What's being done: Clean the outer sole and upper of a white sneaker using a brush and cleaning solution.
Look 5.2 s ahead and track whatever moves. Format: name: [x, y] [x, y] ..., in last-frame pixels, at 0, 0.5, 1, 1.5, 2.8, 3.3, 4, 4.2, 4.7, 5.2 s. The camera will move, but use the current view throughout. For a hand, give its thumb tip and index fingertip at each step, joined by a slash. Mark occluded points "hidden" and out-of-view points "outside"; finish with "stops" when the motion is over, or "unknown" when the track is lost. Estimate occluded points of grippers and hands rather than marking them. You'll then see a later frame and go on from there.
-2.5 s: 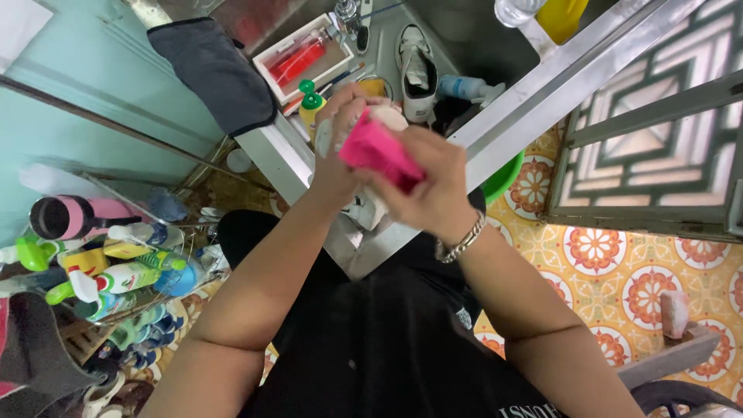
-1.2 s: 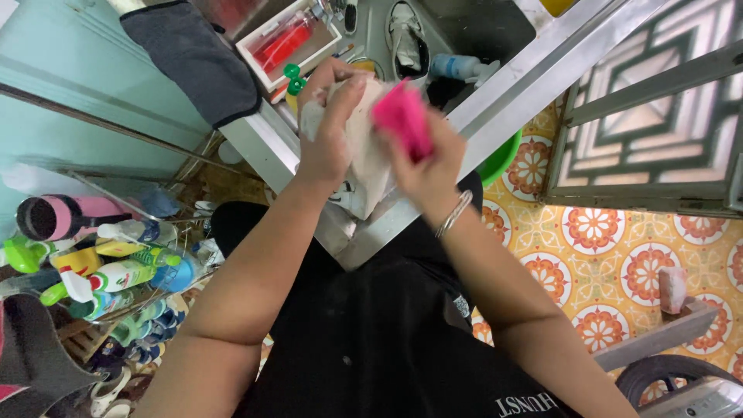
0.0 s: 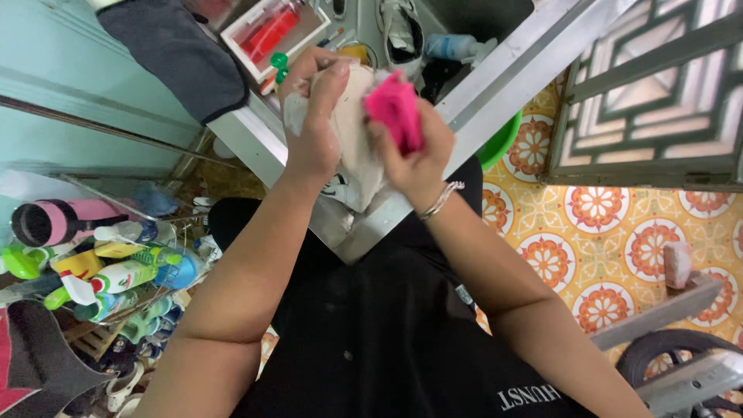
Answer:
white sneaker with black lettering: [352, 139] [342, 132] [347, 133] [345, 134] [335, 129] [330, 134] [324, 128] [322, 133] [302, 149] [281, 206]
pink scrub brush: [395, 111] [377, 154] [384, 131] [399, 115] [366, 167] [384, 130] [364, 161] [382, 142] [370, 183] [385, 76]
left hand: [336, 68]/[346, 72] [352, 87]/[336, 58] [350, 87]/[337, 63] [343, 90]/[330, 58] [327, 101]/[316, 55] [322, 104]/[311, 57] [310, 101]/[297, 59] [301, 107]/[286, 60] [272, 144]/[252, 102] [231, 236]/[206, 207]
right hand: [372, 141]/[395, 115] [370, 152]/[386, 126] [366, 151]/[384, 127] [372, 144]/[387, 131] [363, 165]/[376, 138] [366, 150]/[382, 129] [359, 167]/[372, 143] [360, 166]/[373, 146] [361, 191]/[372, 165] [382, 104]/[400, 63]

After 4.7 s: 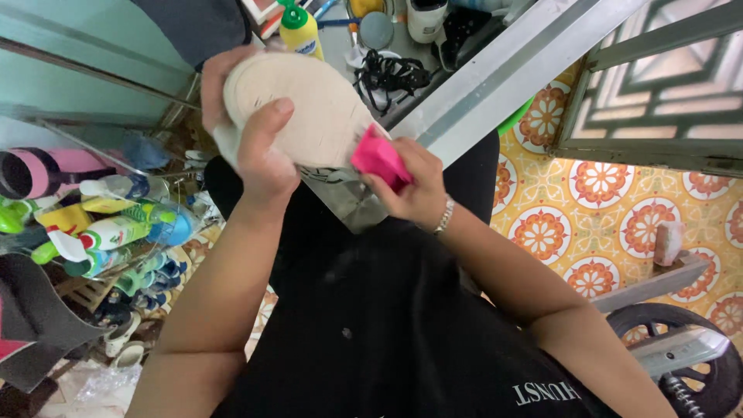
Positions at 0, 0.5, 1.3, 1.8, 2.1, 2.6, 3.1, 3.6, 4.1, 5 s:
white sneaker with black lettering: [311, 118] [282, 180] [286, 191] [339, 144] [334, 144] [326, 140] [330, 129] [338, 135] [343, 141] [347, 136]
pink scrub brush: [381, 159] [401, 36] [378, 77] [440, 80] [397, 118] [365, 135] [342, 153] [400, 95] [407, 121] [375, 155]
left hand: [277, 110]/[255, 57] [227, 211]/[197, 176] [253, 226]/[227, 194] [323, 209]/[301, 189] [334, 204]/[302, 171] [331, 197]/[315, 164] [332, 201]/[317, 165] stops
right hand: [370, 167]/[384, 140] [395, 69]/[419, 22] [385, 91]/[395, 68] [419, 105]/[441, 60] [380, 139]/[396, 118] [360, 147]/[372, 126] [344, 154]/[348, 123] [376, 140]/[391, 120] [397, 135]/[410, 116] [373, 152]/[389, 132]

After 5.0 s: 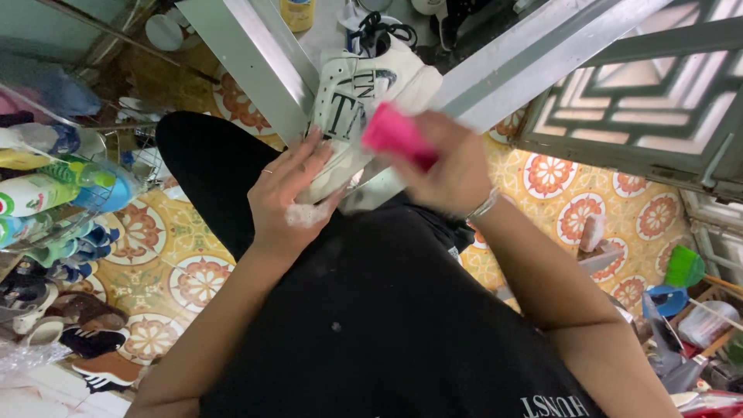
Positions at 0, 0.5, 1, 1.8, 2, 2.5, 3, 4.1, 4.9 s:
white sneaker with black lettering: [363, 110] [357, 112] [360, 110] [360, 115] [363, 116] [366, 119] [367, 118] [365, 117] [355, 126]
pink scrub brush: [398, 137] [407, 115] [395, 144] [412, 173] [438, 145] [416, 182] [399, 203] [434, 154] [392, 182]
left hand: [339, 191]/[329, 147] [343, 184]/[328, 142] [343, 191]/[325, 141] [374, 195]/[372, 136] [374, 195]/[376, 136] [382, 197]/[376, 132] [383, 200]/[374, 132] [372, 200]/[367, 136] [353, 211]/[330, 154]
right hand: [397, 134]/[416, 112] [383, 143]/[407, 130] [386, 156]/[406, 144] [394, 187]/[415, 168] [405, 178]/[424, 167] [401, 192]/[420, 175] [395, 204]/[407, 182] [402, 191]/[410, 169] [381, 188]/[387, 164]

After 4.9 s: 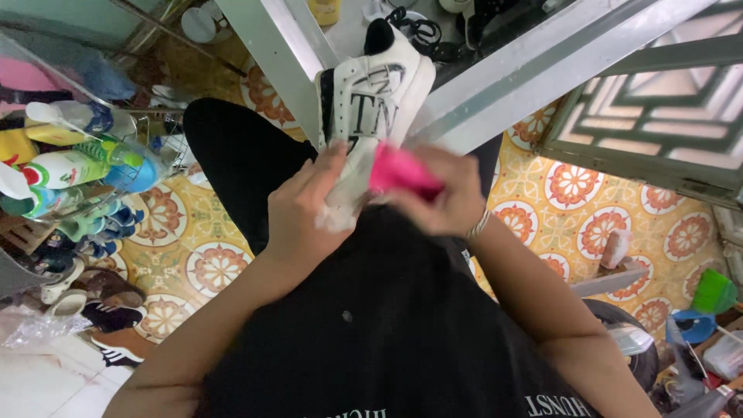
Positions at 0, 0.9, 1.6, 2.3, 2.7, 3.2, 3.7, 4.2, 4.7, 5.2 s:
white sneaker with black lettering: [371, 116] [367, 136] [368, 136] [372, 134] [373, 130] [367, 135] [372, 134] [374, 134] [376, 111] [391, 109]
pink scrub brush: [404, 174] [465, 107] [420, 146] [448, 114] [477, 94] [442, 127] [426, 146] [484, 96] [435, 168] [468, 162]
left hand: [364, 201]/[345, 142] [338, 196]/[333, 161] [339, 197]/[335, 159] [335, 196]/[331, 158] [330, 199]/[328, 161] [331, 198]/[329, 160] [335, 197]/[332, 158] [334, 194]/[333, 153] [328, 176]/[326, 126] [371, 180]/[360, 99]
right hand: [392, 179]/[400, 156] [438, 121]/[458, 109] [413, 155]/[432, 130] [431, 131]/[449, 116] [447, 117]/[463, 102] [426, 140]/[438, 118] [418, 154]/[430, 123] [457, 116]/[481, 103] [427, 189]/[438, 151] [465, 202]/[466, 133]

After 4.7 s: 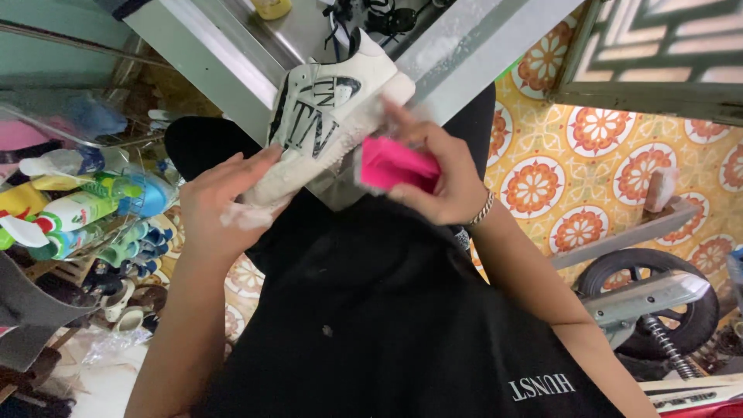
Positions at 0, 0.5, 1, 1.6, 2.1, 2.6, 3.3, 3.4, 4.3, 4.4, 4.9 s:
white sneaker with black lettering: [327, 118] [336, 116] [315, 129] [332, 124] [328, 136] [323, 139] [315, 149] [321, 146] [315, 144] stops
pink scrub brush: [397, 166] [427, 156] [498, 116] [466, 148] [462, 152] [480, 131] [460, 151] [432, 186] [422, 181] [453, 154] [420, 182]
left hand: [292, 192]/[277, 144] [333, 190]/[297, 114] [384, 123]/[385, 20] [433, 160]/[435, 41] [433, 177]/[431, 52] [413, 163]/[430, 62] [418, 176]/[429, 71] [422, 184]/[434, 73] [420, 179]/[430, 73] [412, 182]/[431, 79] [411, 199]/[437, 85]
right hand: [393, 189]/[398, 147] [428, 199]/[423, 124] [493, 141]/[504, 78] [463, 129]/[484, 108] [444, 137]/[466, 115] [447, 138]/[469, 109] [443, 150]/[457, 124] [438, 157]/[448, 130] [432, 151]/[447, 130] [442, 141]/[457, 117] [430, 152]/[444, 124]

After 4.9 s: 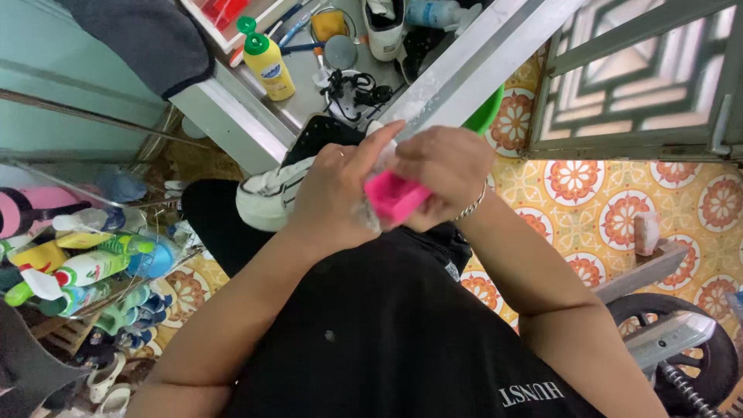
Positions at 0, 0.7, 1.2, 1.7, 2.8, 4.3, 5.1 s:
white sneaker with black lettering: [311, 174] [369, 131] [374, 148] [369, 149] [327, 165] [305, 179] [299, 180]
pink scrub brush: [396, 196] [451, 152] [441, 145] [419, 179] [370, 193] [359, 144] [342, 175]
left hand: [391, 214]/[400, 122] [386, 187]/[366, 89] [408, 188]/[389, 104] [407, 189]/[376, 102] [361, 203]/[308, 140] [322, 248]/[272, 205] [313, 254]/[264, 209]
right hand: [402, 173]/[410, 150] [439, 147]/[458, 118] [422, 149]/[438, 127] [422, 160]/[426, 145] [360, 189]/[371, 165] [345, 158]/[354, 140] [338, 163]/[345, 145]

